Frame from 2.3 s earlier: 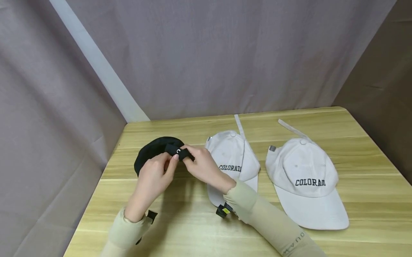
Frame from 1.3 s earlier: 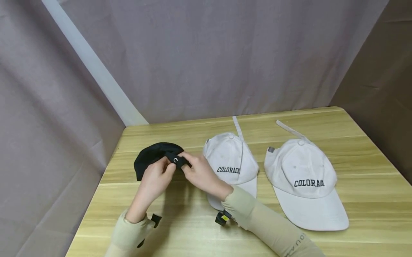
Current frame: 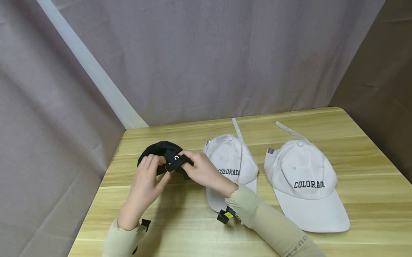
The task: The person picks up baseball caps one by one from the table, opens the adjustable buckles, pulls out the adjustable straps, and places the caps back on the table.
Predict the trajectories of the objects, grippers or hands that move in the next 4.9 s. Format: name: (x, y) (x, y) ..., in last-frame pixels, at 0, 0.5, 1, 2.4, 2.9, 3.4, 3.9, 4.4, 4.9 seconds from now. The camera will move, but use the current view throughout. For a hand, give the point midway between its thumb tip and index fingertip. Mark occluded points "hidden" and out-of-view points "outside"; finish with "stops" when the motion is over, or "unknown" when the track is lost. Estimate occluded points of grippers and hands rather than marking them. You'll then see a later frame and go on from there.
black baseball cap: (164, 160) (171, 156) (173, 160) stops
left hand: (174, 166) (168, 163) (176, 170) (183, 173) (181, 175) (185, 176) (188, 174) (192, 174) (183, 174)
right hand: (186, 159) (185, 153) (187, 169) (194, 169) stops

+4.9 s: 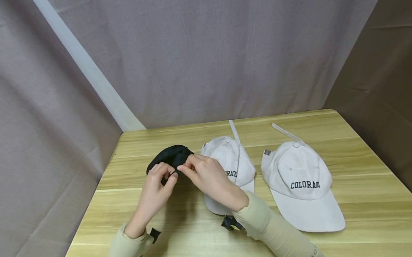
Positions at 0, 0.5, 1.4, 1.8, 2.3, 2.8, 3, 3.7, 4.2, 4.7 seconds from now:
black baseball cap: (171, 163) (171, 164) (170, 164) (167, 166) stops

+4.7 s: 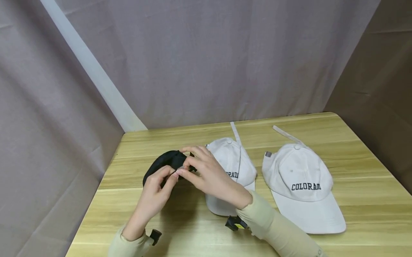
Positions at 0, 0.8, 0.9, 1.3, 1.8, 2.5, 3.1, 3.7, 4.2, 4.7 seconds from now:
black baseball cap: (169, 168) (167, 170) (167, 170) (166, 170) (167, 169) (166, 172) (167, 171) (164, 176) (164, 175) (162, 179)
left hand: (185, 177) (186, 172) (185, 173) (182, 173) (185, 179) (186, 182) (181, 186) (189, 182) (187, 184) (190, 181)

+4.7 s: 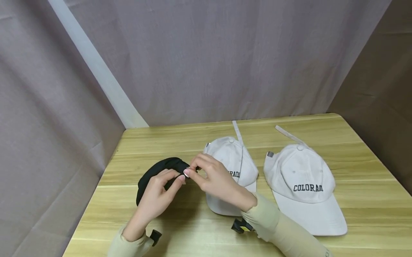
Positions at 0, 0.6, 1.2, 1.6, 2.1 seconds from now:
black baseball cap: (164, 177) (168, 177) (165, 180) (172, 188) (173, 192)
left hand: (192, 180) (165, 178) (152, 184) (175, 220) (184, 219)
right hand: (196, 173) (209, 161) (206, 170) (210, 196) (213, 211)

